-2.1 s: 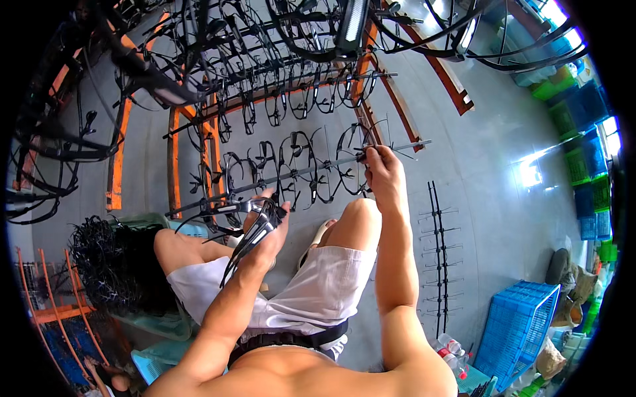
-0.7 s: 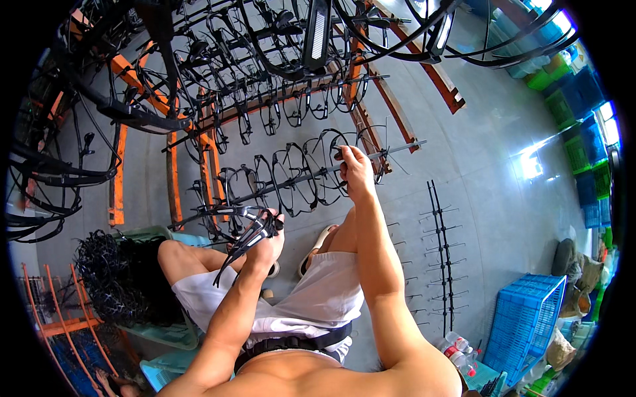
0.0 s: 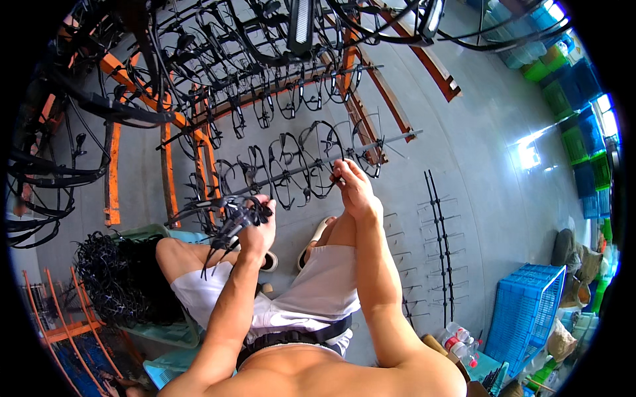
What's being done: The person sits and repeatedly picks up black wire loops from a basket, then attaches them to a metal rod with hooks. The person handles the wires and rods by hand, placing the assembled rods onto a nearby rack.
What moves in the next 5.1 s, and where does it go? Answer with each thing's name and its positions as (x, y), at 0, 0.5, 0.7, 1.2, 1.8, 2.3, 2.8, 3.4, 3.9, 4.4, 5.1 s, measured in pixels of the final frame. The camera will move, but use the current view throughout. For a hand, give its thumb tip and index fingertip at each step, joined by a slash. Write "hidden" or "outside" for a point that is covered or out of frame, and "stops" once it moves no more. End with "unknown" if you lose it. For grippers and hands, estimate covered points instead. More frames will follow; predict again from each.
small bunch of black eyeglass frames: (237, 218) (237, 209) (238, 210) (236, 241) (251, 255) (308, 204) (319, 209) (306, 193) (302, 202) (304, 207) (351, 175)
black eyeglass frame: hidden hidden hidden (267, 235) (309, 235) (366, 146) (354, 144) (359, 148) (359, 140) stops
black eyeglass frame: hidden hidden hidden hidden hidden hidden hidden hidden (336, 209) (459, 177) (377, 131)
left hand: (273, 202)/(265, 200) (272, 198)/(267, 198) (273, 200)/(266, 198) (274, 244)/(269, 227) (299, 251)/(298, 241) (346, 187)/(333, 167) (343, 182)/(336, 180) (342, 175)/(336, 176) (341, 200)/(344, 191) (343, 212)/(347, 200) (375, 175)/(367, 165)
right hand: (344, 163)/(335, 160) (341, 175)/(340, 166) (343, 176)/(348, 161) (278, 251)/(281, 238) (337, 239)/(325, 240) (386, 136)/(375, 135) (376, 134)/(367, 139) (372, 167)/(371, 157) (340, 218)/(337, 206) (473, 189)/(463, 182) (385, 112)/(377, 116)

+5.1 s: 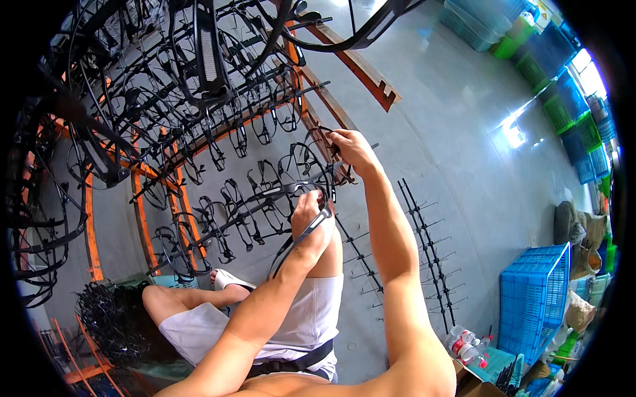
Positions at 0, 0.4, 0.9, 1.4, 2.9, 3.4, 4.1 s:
metal rod with hooks: (263, 203) (263, 203) (263, 203) (263, 203) (252, 212) (262, 202) (247, 158)
small bunch of black eyeglass frames: (303, 206) (303, 205) (300, 204) (290, 213) (136, 315) (147, 291) hidden
left hand: (328, 203)/(319, 193) (326, 201)/(317, 195) (322, 190)/(317, 189) (324, 204)/(318, 197) (146, 296)/(146, 298) (163, 279)/(159, 286) (204, 282)/(198, 277)
right hand: (332, 131)/(326, 137) (335, 134)/(329, 137) (357, 178)/(352, 164) (370, 169)/(367, 159) (344, 212)/(349, 210) (320, 197)/(322, 198) (295, 136)/(297, 126)

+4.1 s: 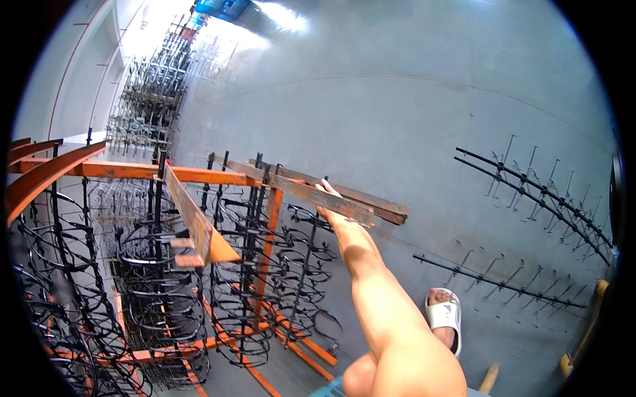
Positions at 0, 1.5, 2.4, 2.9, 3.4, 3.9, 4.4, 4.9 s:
metal rod with hooks: (305, 260) (298, 289) stops
metal rod with hooks: (502, 284) (495, 318) (306, 350) (312, 350) (326, 328) (331, 323) (292, 383) (292, 383)
left hand: (331, 396)/(325, 393) outside outside (288, 395)/(291, 396) outside outside outside outside
right hand: (322, 206)/(316, 194) (569, 314)/(576, 292) (335, 298)/(324, 297) (350, 286)/(348, 277) (347, 296)/(345, 285) (349, 288)/(338, 283) outside/(402, 387) outside

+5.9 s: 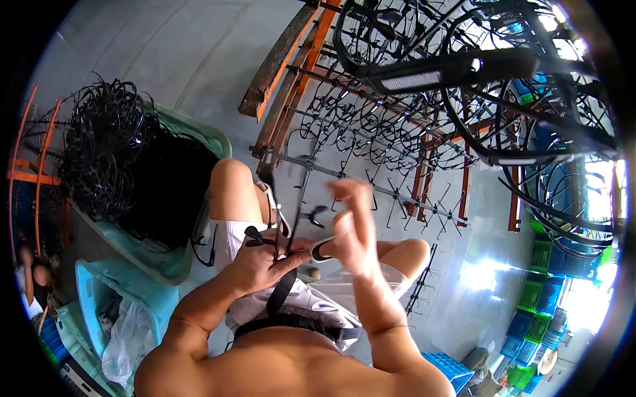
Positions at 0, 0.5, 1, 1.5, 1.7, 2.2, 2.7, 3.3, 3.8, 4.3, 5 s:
small bunch of black eyeglass frames: (270, 226) (236, 202) (254, 197) (256, 204) (256, 209) (251, 197) (236, 211) hidden hidden hidden hidden
black eyeglass frame: (316, 198) (303, 164) (300, 170) stops
black eyeglass frame: hidden hidden hidden hidden hidden hidden hidden (330, 265) (334, 179) stops
left hand: (305, 259)/(305, 247) (275, 191)/(276, 170) (298, 203)/(292, 189) (295, 201)/(288, 185) (294, 200)/(286, 188) (300, 193)/(293, 191) (279, 199)/(278, 190) (330, 261)/(323, 215) (336, 208)/(327, 186) (334, 208)/(330, 190) (337, 203)/(333, 201)
right hand: (321, 218)/(328, 185) (323, 125)/(308, 131) (305, 151)/(300, 159) (304, 151)/(298, 159) (305, 154)/(299, 163) (305, 152)/(299, 160) (305, 179)/(321, 164) (344, 267)/(337, 265) (343, 148)/(340, 141) (344, 157)/(342, 151) (346, 161)/(341, 157)

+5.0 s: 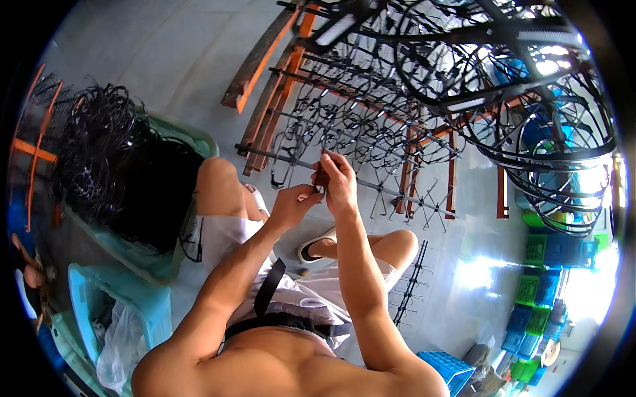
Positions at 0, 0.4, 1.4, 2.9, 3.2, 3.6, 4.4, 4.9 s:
black eyeglass frame: (192, 242) (192, 242) (294, 259) (302, 238) (301, 237) (333, 257) (337, 255) (347, 188)
left hand: (321, 198)/(318, 197) (262, 220)/(248, 204) (296, 232)/(304, 228) (187, 222)/(189, 219) (227, 218)/(227, 213) (316, 269)/(321, 256) (308, 190)/(325, 208) (342, 215)/(341, 201)
right hand: (328, 156)/(323, 154) (327, 172)/(345, 155) (329, 251)/(321, 247) (309, 249)/(311, 241) (315, 248)/(318, 242) (360, 255)/(356, 256) (347, 290)/(342, 281) (355, 166)/(351, 175)

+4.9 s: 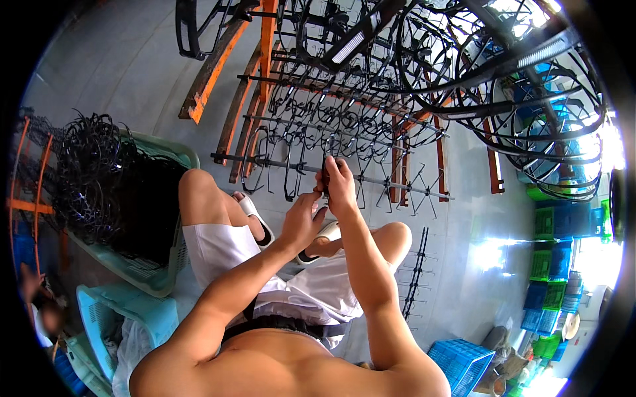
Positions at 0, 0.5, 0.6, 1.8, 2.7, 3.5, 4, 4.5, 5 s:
black eyeglass frame: (325, 181) (327, 182) (327, 182) (341, 181) (353, 185) (359, 191) (347, 186) stops
handful of black eyeglass frames: hidden hidden hidden hidden hidden (158, 194) (167, 204) (131, 234) (121, 208)
left hand: (324, 209)/(320, 195) (324, 204)/(320, 198) (323, 202)/(318, 191) (342, 206)/(335, 201) (347, 194)/(345, 194) (173, 199)/(156, 182) (171, 219)/(159, 192) (125, 253)/(112, 211) (117, 215)/(125, 199)
right hand: (329, 158)/(326, 167) (335, 163)/(330, 172) (337, 165)/(332, 173) (346, 169)/(339, 176) (351, 164)/(348, 173) (359, 173)/(360, 172) (217, 227)/(213, 213) (135, 248)/(115, 206) (126, 232)/(129, 198)

